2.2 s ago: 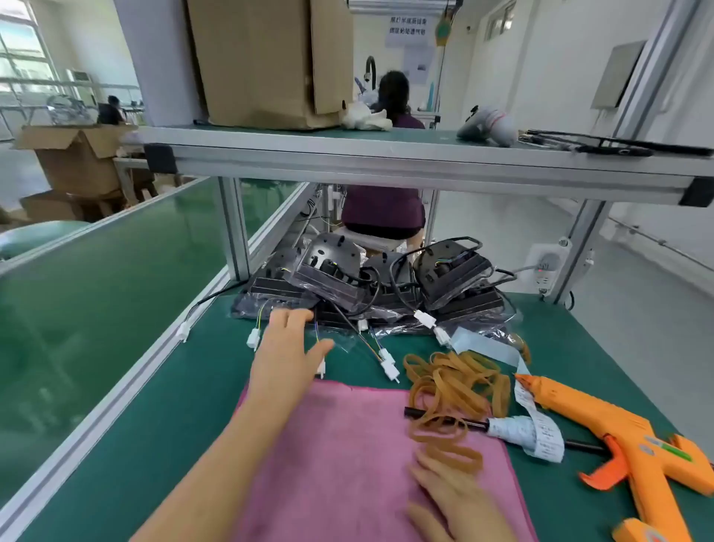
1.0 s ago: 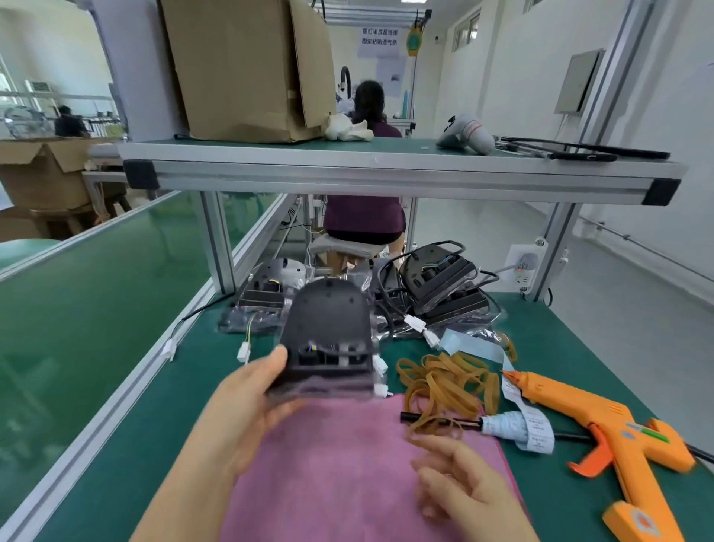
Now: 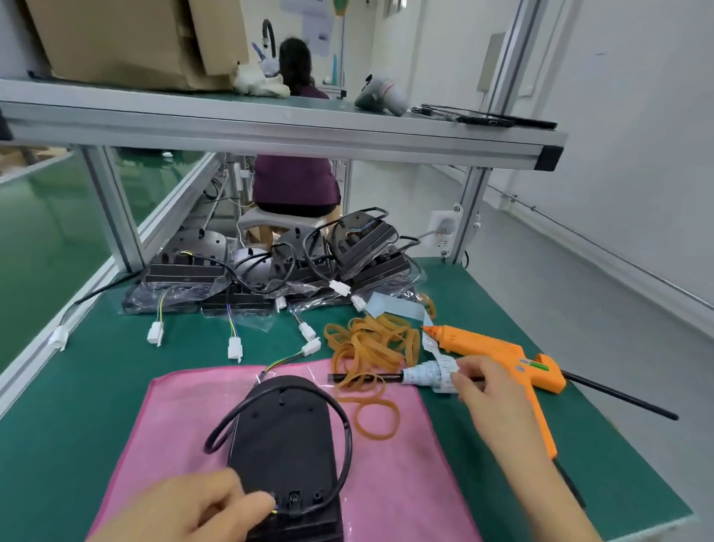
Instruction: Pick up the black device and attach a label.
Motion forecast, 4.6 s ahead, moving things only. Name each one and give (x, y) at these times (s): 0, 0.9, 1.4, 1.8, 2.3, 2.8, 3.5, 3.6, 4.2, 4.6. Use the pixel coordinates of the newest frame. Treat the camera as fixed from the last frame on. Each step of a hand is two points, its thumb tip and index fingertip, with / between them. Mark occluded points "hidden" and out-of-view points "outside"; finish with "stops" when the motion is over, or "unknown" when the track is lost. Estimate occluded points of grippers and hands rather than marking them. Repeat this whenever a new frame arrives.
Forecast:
small white label: hidden hidden hidden (431, 398) (426, 400) (405, 360) (355, 454) (345, 454) (298, 441) (286, 426)
roll of labels with backing strip: (437, 370) (429, 370) (432, 393) (434, 396) (436, 401) (435, 373) (423, 376) stops
left hand: (284, 517)/(250, 537) (421, 355)/(416, 350) (428, 402)/(413, 376) (432, 390)/(430, 376) (423, 388)/(423, 398) (393, 352)/(389, 369) (342, 442)/(333, 461) (339, 453)/(331, 462) (291, 431)/(286, 442) (279, 410)/(276, 424)
right hand: (451, 376)/(450, 364) (434, 399)/(435, 374) (429, 396)/(429, 392) (434, 411)/(429, 388) (433, 403)/(434, 381) (440, 394)/(443, 383) (342, 445)/(339, 427) (336, 449)/(339, 426) (307, 433)/(304, 414) (294, 416)/(300, 430)

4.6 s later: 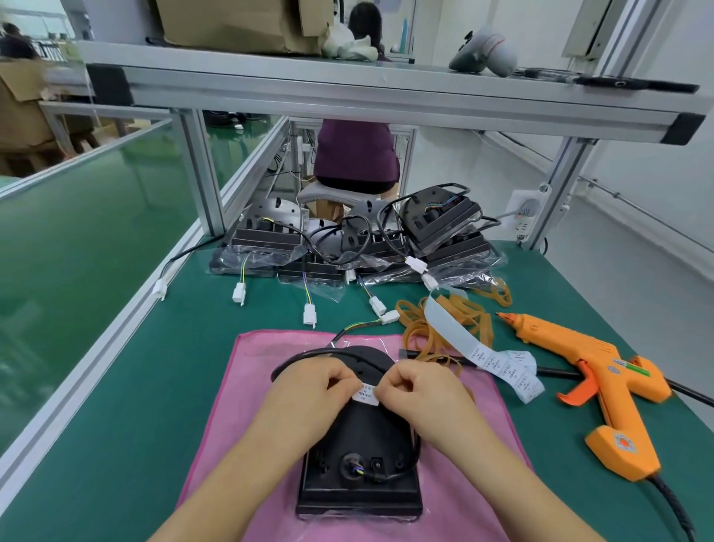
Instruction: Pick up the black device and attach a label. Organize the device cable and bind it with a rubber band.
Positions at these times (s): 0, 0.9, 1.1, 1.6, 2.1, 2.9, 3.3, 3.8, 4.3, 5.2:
black device with cable: (359, 436) (359, 436) (359, 436) (359, 436) (362, 434) (364, 438) (362, 433) (375, 410) (383, 370) (388, 398)
small white label: (367, 394) (365, 397) (365, 397) (363, 396) (362, 398) (362, 398) (362, 398) (385, 380) (391, 335) (383, 359)
left hand: (359, 378)/(358, 391) (352, 375)/(350, 384) (355, 374)/(351, 383) (373, 383)/(347, 374) (332, 418)/(325, 373) (331, 430)/(332, 412) (339, 410)/(329, 412) (350, 400)/(345, 364) (329, 359)/(346, 350) (347, 289)/(342, 297)
right hand: (374, 386)/(381, 400) (374, 378)/(376, 383) (373, 378)/(376, 384) (379, 386)/(388, 379) (417, 451)/(439, 485) (380, 426)/(389, 432) (380, 425)/(403, 389) (391, 409)/(408, 379) (396, 365)/(392, 346) (402, 383)/(389, 364)

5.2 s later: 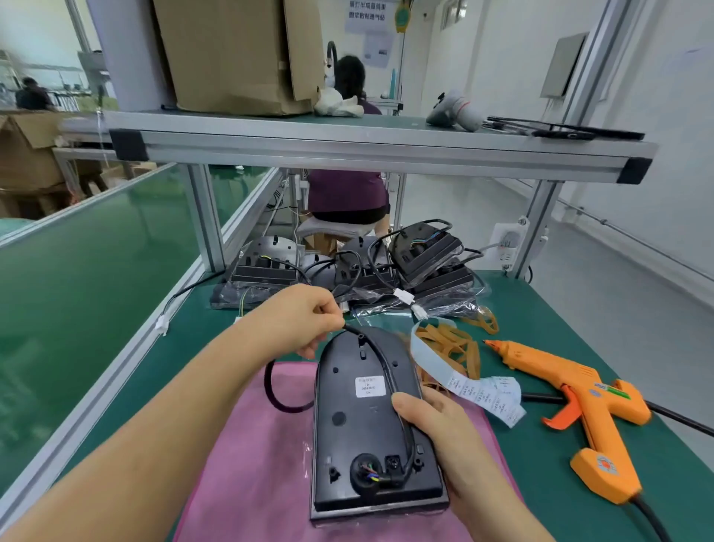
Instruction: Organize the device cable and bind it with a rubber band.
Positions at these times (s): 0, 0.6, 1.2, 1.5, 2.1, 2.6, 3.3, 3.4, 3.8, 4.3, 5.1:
black device with cable: (374, 422) (376, 383) (366, 386) (364, 389) (361, 391) (352, 367) (349, 368) (346, 372) (335, 362) (310, 347) (339, 350)
small white label: (370, 387) (380, 350) (370, 352) (368, 354) (366, 356) (357, 337) (355, 336) (351, 343) (337, 334) (310, 320) (345, 325)
pink cloth: (340, 464) (340, 464) (340, 464) (340, 464) (340, 464) (340, 464) (340, 464) (340, 464) outside (368, 518) (368, 518)
left hand: (337, 321)/(333, 328) (326, 325)/(321, 352) (352, 368)/(319, 389) (350, 379)/(320, 355) (342, 381)/(303, 333) (335, 361)/(302, 322) (328, 359)/(305, 330) (326, 365)/(302, 338) (315, 356)/(286, 335) (291, 340)/(262, 327) (324, 349)/(287, 308)
right hand: (388, 408)/(377, 391) (394, 368)/(381, 363) (385, 374)/(375, 361) (373, 378)/(371, 361) (393, 369)/(377, 364) (355, 454)/(332, 479) (377, 458)/(367, 477) (376, 475)/(368, 485) (410, 453)/(384, 425) (400, 422)/(383, 388) (404, 333)/(393, 335)

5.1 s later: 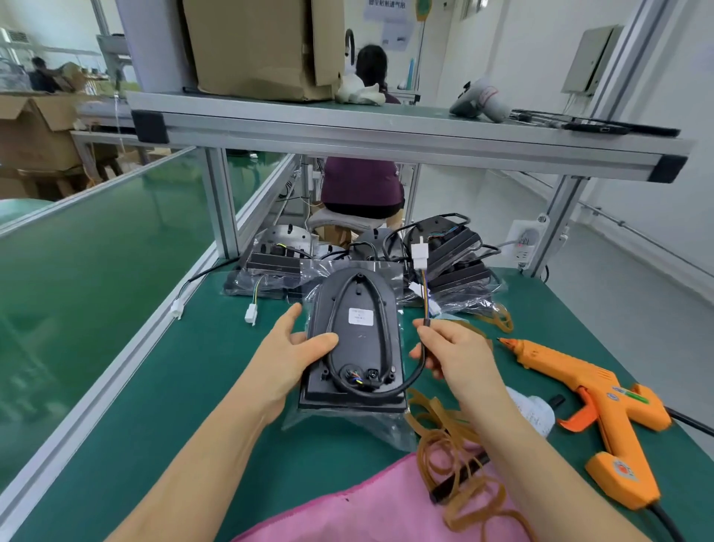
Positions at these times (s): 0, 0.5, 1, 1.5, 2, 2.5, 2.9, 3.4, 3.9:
black device with cable: (355, 341) (370, 354) (382, 362) (396, 353) (409, 341) (411, 332) (419, 323) (435, 327) (417, 375)
small white label: (360, 316) (375, 329) (389, 336) (405, 328) (422, 316) (424, 306) (432, 299) (447, 301) (420, 345)
pink cloth: (379, 508) (379, 508) (379, 508) (379, 508) (409, 498) (359, 441) (343, 417) (338, 406) (329, 384)
left hand: (340, 339)/(302, 297) (351, 354)/(320, 315) (369, 358)/(331, 313) (343, 335)/(339, 337) (345, 474)/(341, 468) (341, 364)/(344, 361) (371, 378)/(386, 367) (400, 398)/(392, 364) (359, 316)/(367, 328)
right hand: (420, 327)/(410, 328) (406, 317)/(407, 315) (410, 320)/(390, 333) (419, 321)/(404, 326) (439, 310)/(425, 315) (440, 302)/(427, 308) (446, 294)/(433, 301) (461, 297)/(447, 304) (434, 336)/(417, 342)

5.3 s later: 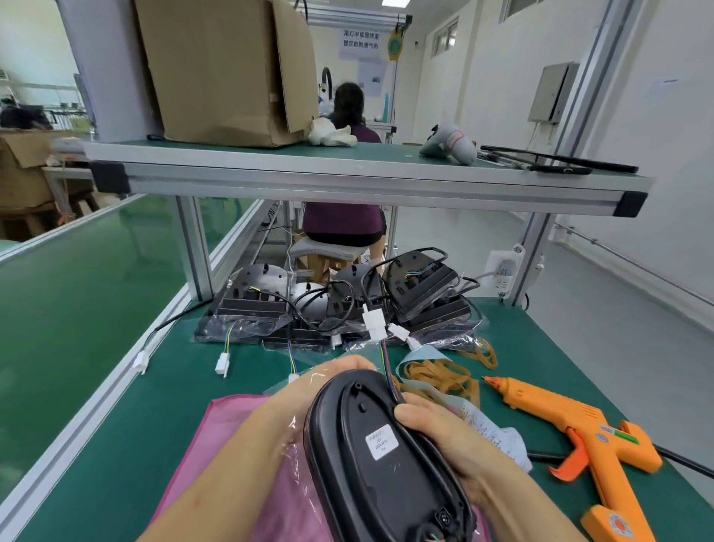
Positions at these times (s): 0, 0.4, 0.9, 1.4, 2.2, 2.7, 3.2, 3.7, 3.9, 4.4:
black device with cable: (382, 458) (385, 486) (406, 476) (414, 467) (408, 440) (386, 453) (382, 457) (378, 454) (380, 460) (393, 460)
small white label: (382, 441) (381, 493) (398, 477) (404, 446) (404, 408) (376, 422) (379, 432) (375, 424) (380, 432) (400, 433)
tan rubber band: hidden (363, 384) (343, 391) (380, 389) (401, 388) (399, 387) (404, 407) (400, 414) (404, 426) (418, 425)
left hand: (369, 371)/(380, 377) (362, 354)/(337, 352) (341, 377)/(340, 379) (340, 416)/(333, 419) (366, 416)/(364, 409) (386, 417)/(363, 380) (379, 424)/(362, 381) (371, 415)/(361, 382) (383, 418)/(350, 372) (395, 424)/(357, 356)
right hand: (390, 435)/(370, 415) (386, 454)/(392, 451) (408, 444)/(416, 446) (416, 418)/(416, 420) (422, 389)/(425, 385) (440, 389)/(433, 381) (446, 414)/(449, 417) (454, 447)/(450, 439) (445, 432)/(441, 444) (420, 371)/(439, 383)

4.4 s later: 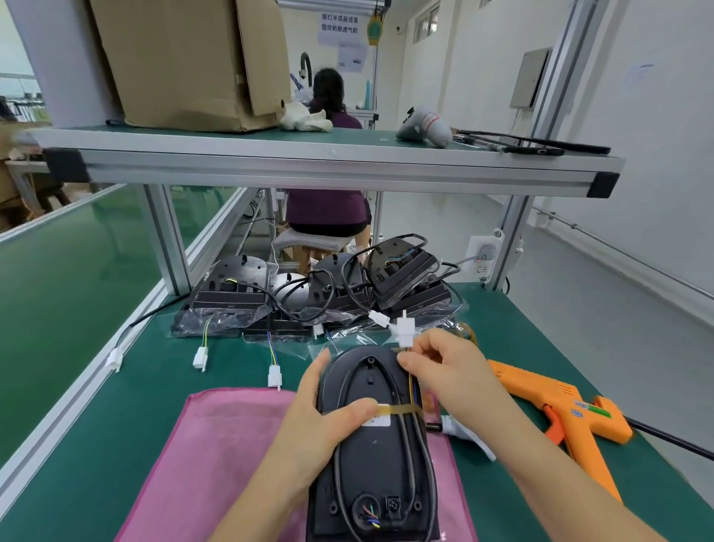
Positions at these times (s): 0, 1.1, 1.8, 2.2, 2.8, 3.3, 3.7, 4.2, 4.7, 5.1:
black device with cable: (371, 445) (370, 419) (322, 407) (358, 438) (448, 428) (425, 444) (399, 454) (395, 464) (410, 454) (407, 445)
small white label: (378, 418) (393, 401) (324, 401) (362, 434) (451, 431) (435, 449) (416, 474) (419, 505) (420, 471) (412, 455)
tan rubber band: (398, 409) (388, 381) (324, 405) (362, 439) (449, 435) (427, 456) (415, 494) (436, 491) (419, 485) (411, 465)
tan rubber band: hidden hidden hidden hidden (376, 418) (377, 401) (377, 386) (378, 365) (384, 364) (366, 363)
left hand: (373, 409)/(335, 344) (256, 357)/(327, 388) (281, 383)/(289, 384) (333, 394)/(335, 379) (374, 404)/(364, 408) (359, 381)/(362, 387) (378, 372)/(372, 368) (369, 356)/(356, 357) (361, 365)/(357, 370) (326, 394)/(325, 371)
right hand: (398, 355)/(416, 367) (395, 417)/(372, 406) unknown

